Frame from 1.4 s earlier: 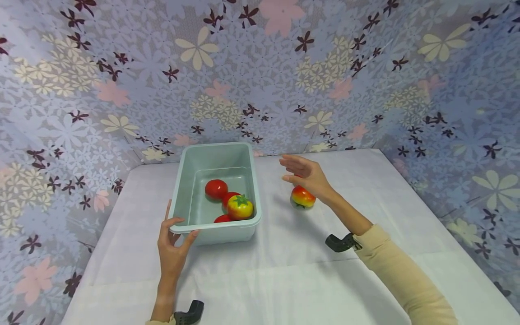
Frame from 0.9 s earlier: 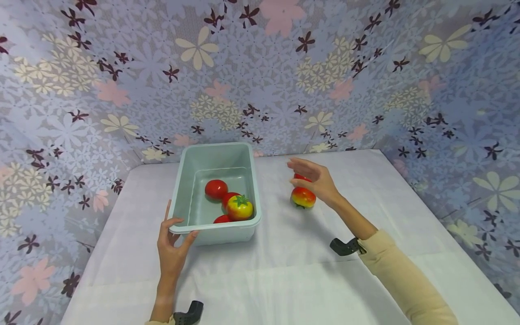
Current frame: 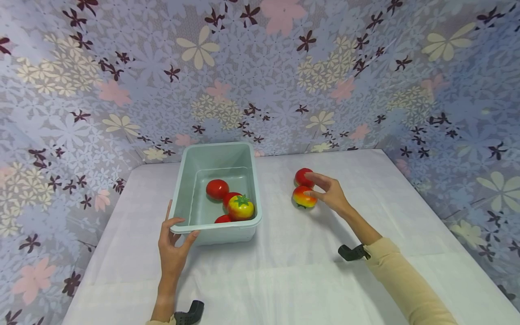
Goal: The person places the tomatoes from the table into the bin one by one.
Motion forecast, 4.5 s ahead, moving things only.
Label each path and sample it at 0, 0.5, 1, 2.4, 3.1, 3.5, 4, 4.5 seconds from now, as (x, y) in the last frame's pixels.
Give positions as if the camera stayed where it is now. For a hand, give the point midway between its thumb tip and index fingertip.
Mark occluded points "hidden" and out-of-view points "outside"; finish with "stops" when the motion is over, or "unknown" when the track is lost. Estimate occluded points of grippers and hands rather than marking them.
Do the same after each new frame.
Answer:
yellow-red tomato with green stem: (305, 198) (305, 198) (305, 196) (282, 174) (258, 174) (250, 173) (218, 205) (218, 205)
right hand: (312, 182) (312, 193) (312, 195) (291, 172) (268, 171) (261, 171) (262, 167) (271, 165)

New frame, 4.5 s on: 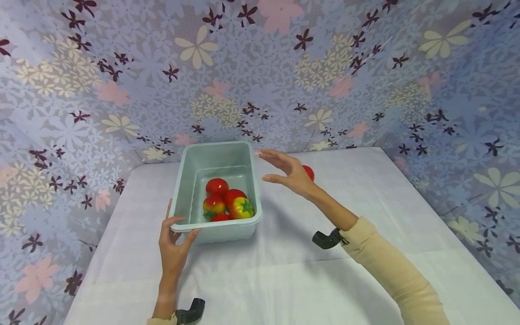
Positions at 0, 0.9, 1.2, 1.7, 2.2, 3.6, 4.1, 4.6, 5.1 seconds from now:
red tomato with yellow patch: (307, 173) (307, 173) (307, 173) (307, 173) (307, 173) (303, 172) (297, 165) (286, 161) (273, 159)
right hand: (270, 164) (303, 159) (311, 159) (313, 164) (313, 169) (312, 172) (306, 163) (297, 159) (286, 157)

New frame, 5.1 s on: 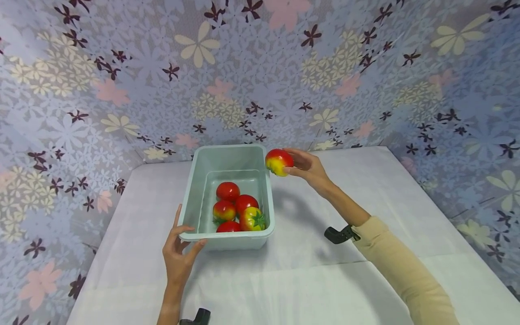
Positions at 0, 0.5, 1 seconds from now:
red tomato with yellow patch: (279, 162) (267, 160) (254, 162)
right hand: (291, 159) (279, 157) (265, 160)

